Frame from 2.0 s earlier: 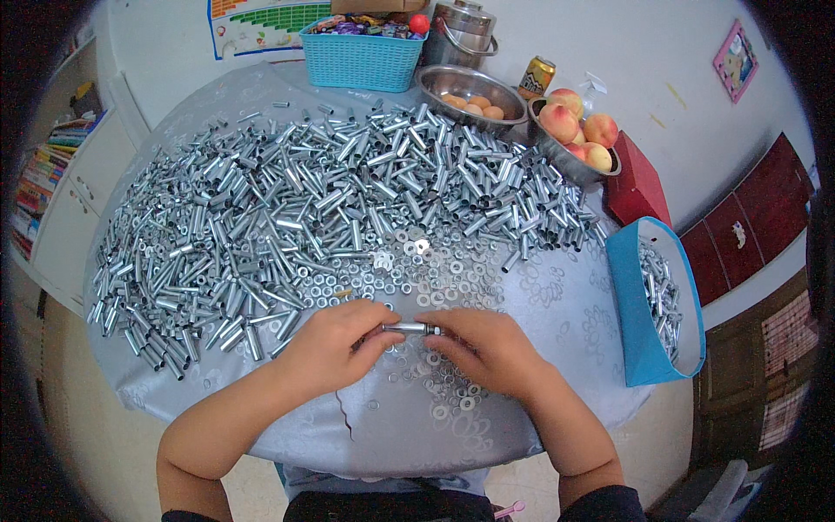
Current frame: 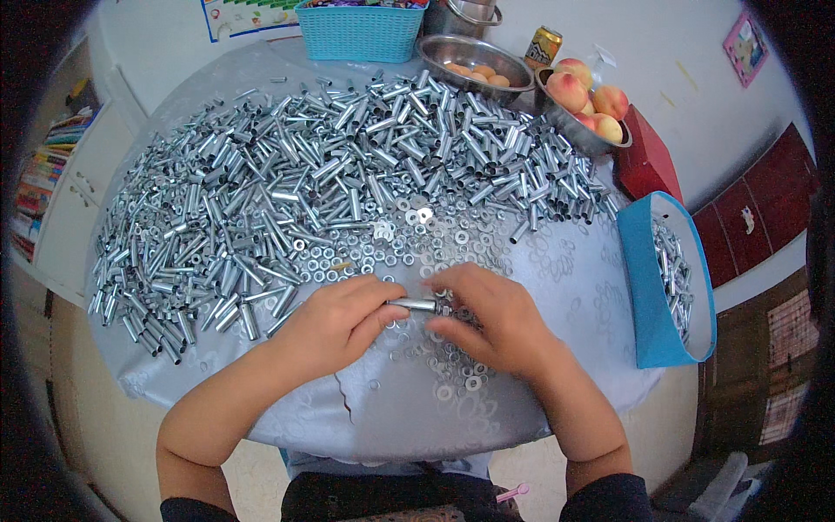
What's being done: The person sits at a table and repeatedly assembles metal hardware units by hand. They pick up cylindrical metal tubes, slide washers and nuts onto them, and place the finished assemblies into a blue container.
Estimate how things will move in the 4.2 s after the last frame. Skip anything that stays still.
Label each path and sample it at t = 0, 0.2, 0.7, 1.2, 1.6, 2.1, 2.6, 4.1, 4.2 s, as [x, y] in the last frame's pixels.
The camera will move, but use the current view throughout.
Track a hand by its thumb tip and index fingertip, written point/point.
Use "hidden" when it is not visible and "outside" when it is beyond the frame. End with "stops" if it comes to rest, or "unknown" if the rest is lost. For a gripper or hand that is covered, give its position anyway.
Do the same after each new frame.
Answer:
assembled metal sleeve anchor bolt: [415, 305] [411, 304] [418, 306] [420, 317] [418, 312] [503, 258] hidden hidden hidden
left hand: [398, 316]/[400, 297] [398, 312]/[400, 294] [403, 328]/[410, 300] [400, 326]/[412, 304] [398, 317]/[399, 308] [396, 336]/[386, 245] [392, 315]/[383, 244] [370, 268]/[350, 226] [384, 281]/[371, 247]
right hand: [433, 322]/[446, 303] [432, 315]/[447, 319] [446, 291]/[450, 339] [439, 304]/[448, 346] [437, 306]/[443, 339] [539, 239]/[509, 279] [591, 209]/[576, 211] [474, 263]/[466, 240] [472, 264]/[465, 241]

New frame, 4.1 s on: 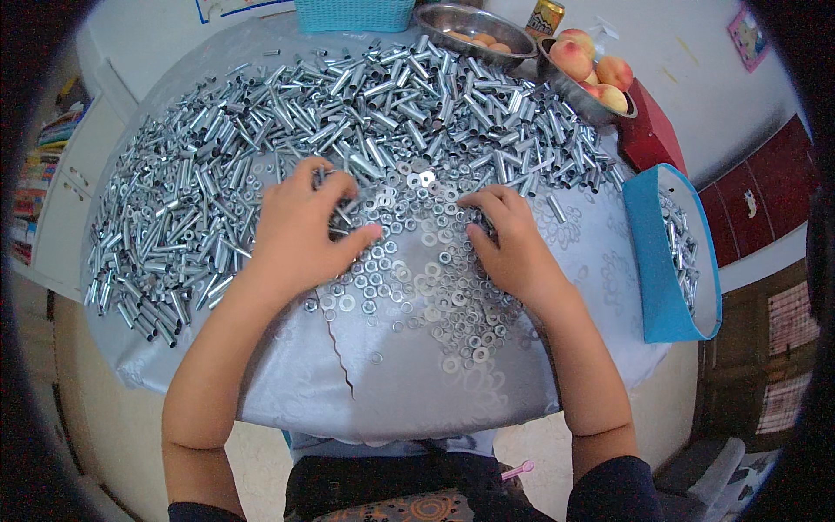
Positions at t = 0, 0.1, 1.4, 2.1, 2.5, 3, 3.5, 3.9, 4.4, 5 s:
silver metal tube: hidden hidden [424, 272] [429, 266] [445, 253] [449, 249] [431, 275] [384, 278] [379, 270] [390, 283]
long metal bolt: hidden hidden [392, 257] [402, 262] [398, 254] [382, 276] [380, 271] hidden hidden hidden
left hand: [369, 235]/[347, 192] [384, 248]/[369, 213] [378, 280]/[384, 238] [386, 266]/[399, 235] [400, 268]/[385, 209] [407, 287]/[402, 252] [412, 278]/[415, 230] [414, 279]/[422, 244] [401, 268]/[412, 243] [414, 284]/[423, 248]
right hand: [478, 229]/[470, 205] [476, 230]/[468, 206] [464, 278]/[443, 258] [449, 280]/[437, 253] [455, 269]/[455, 232] [465, 269]/[471, 231] [443, 298]/[444, 266] [429, 310]/[423, 277] [467, 309]/[462, 283] [440, 311]/[442, 276]

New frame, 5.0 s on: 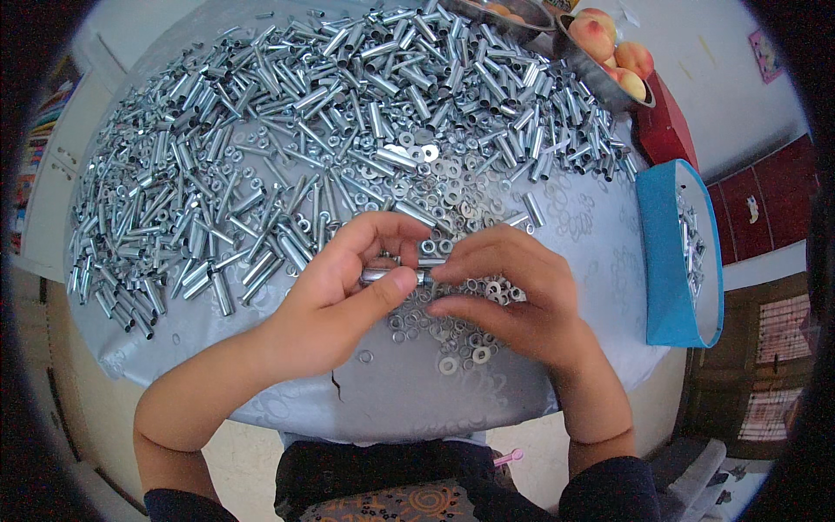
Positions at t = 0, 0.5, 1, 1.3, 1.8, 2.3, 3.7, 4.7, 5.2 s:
silver metal tube: [385, 275] [390, 278] [397, 275] [401, 276] [406, 277] [406, 278] hidden hidden hidden
left hand: [413, 279]/[425, 235] [406, 271]/[426, 236] [398, 263]/[419, 223] [401, 263]/[420, 226] [403, 268]/[420, 228] [404, 264]/[420, 230] [386, 243]/[402, 208] [395, 257]/[413, 221] [399, 253]/[416, 227]
right hand: [441, 310]/[446, 272] [439, 306]/[442, 268] [471, 313]/[475, 271] [467, 307]/[467, 282] [462, 305]/[460, 275] [463, 292]/[455, 268] [451, 300]/[437, 279] [457, 298]/[449, 276] [467, 281]/[457, 250]

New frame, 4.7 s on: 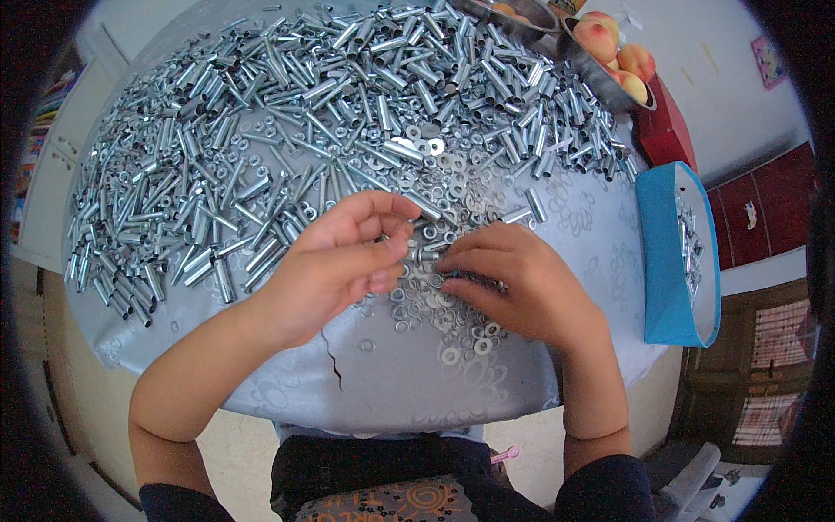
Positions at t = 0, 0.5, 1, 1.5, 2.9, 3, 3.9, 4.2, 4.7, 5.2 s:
silver metal tube: hidden hidden [388, 257] [394, 269] [401, 280] [403, 280] [416, 294] [419, 298] [410, 294] [411, 301]
flat metal washer: hidden hidden [425, 258] [434, 272] [438, 282] [440, 282] hidden hidden hidden [445, 295]
left hand: [402, 245]/[419, 211] [405, 242]/[421, 218] [411, 264]/[423, 224] [419, 277]/[432, 233] [409, 295]/[423, 194] [410, 296]/[427, 197] [422, 289]/[394, 306] [422, 290]/[397, 320] [434, 314]/[433, 281] [426, 321]/[413, 281]
right hand: [460, 290]/[453, 268] [471, 272]/[463, 240] [445, 285]/[446, 256] [449, 295]/[450, 245] [442, 310]/[444, 274] [443, 309]/[445, 277] [446, 318]/[438, 278] [451, 316]/[446, 282] [455, 292]/[450, 314] [451, 321]/[449, 288]

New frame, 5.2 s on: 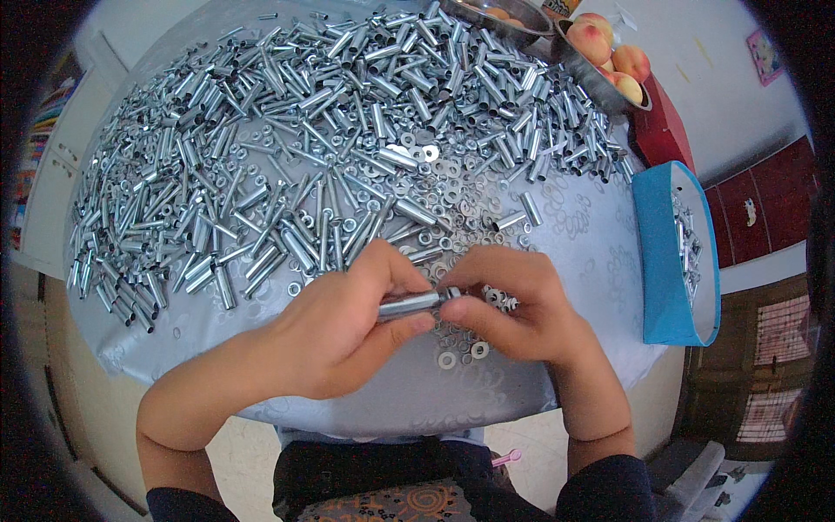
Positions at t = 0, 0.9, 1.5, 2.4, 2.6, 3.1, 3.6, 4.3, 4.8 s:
silver metal tube: [407, 305] [409, 313] [411, 324] [411, 322] [408, 318] [409, 324] [410, 323] [412, 326] [406, 315]
flat metal washer: [440, 299] [444, 314] [445, 324] [445, 322] [442, 318] [443, 324] [444, 323] [446, 326] [441, 313]
metal hex nut: [453, 295] [456, 314] [457, 324] [456, 321] [454, 317] [454, 325] [455, 323] [453, 316] [451, 311]
left hand: [421, 325]/[409, 285] [422, 335]/[410, 294] [425, 345]/[419, 305] [421, 343]/[413, 306] [420, 341]/[414, 303] [422, 346]/[415, 305] [422, 344]/[416, 306] [424, 347]/[417, 309] [420, 340]/[415, 302]
right hand: [447, 324]/[444, 292] [449, 322]/[451, 295] [449, 332]/[452, 295] [452, 336]/[455, 310] [447, 332]/[451, 307] [446, 341]/[455, 322] [452, 340]/[449, 313] [458, 344]/[449, 315] [447, 326]/[454, 314]

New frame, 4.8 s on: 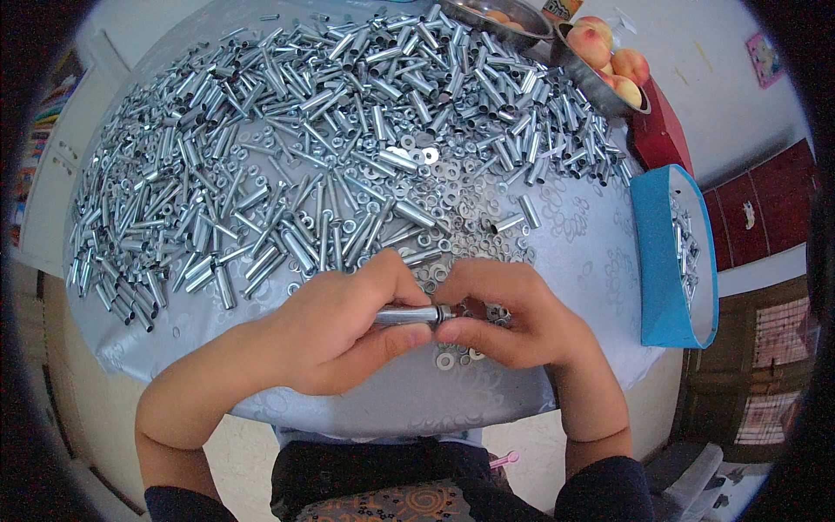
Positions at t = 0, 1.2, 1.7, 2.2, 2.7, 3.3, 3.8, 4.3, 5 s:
silver metal tube: hidden [419, 258] [419, 258] [419, 258] [420, 261] [449, 261] [450, 271] [458, 272] [419, 220]
long metal bolt: hidden hidden hidden hidden [396, 238] [413, 256] [420, 269] [423, 269] [389, 284]
left hand: [418, 341]/[413, 303] [365, 232]/[368, 178] [347, 208]/[337, 155] [373, 243]/[382, 217] [374, 250]/[376, 228] [389, 265]/[392, 246] [397, 281]/[402, 259] [395, 272]/[401, 257] [407, 300]/[406, 286]
right hand: [445, 327]/[451, 315] [730, 224]/[711, 206] [572, 170]/[559, 176] [443, 271]/[439, 245] [449, 270]/[448, 247] [457, 279]/[447, 229] [455, 285]/[436, 232] [458, 286]/[437, 245] [449, 322]/[421, 291]

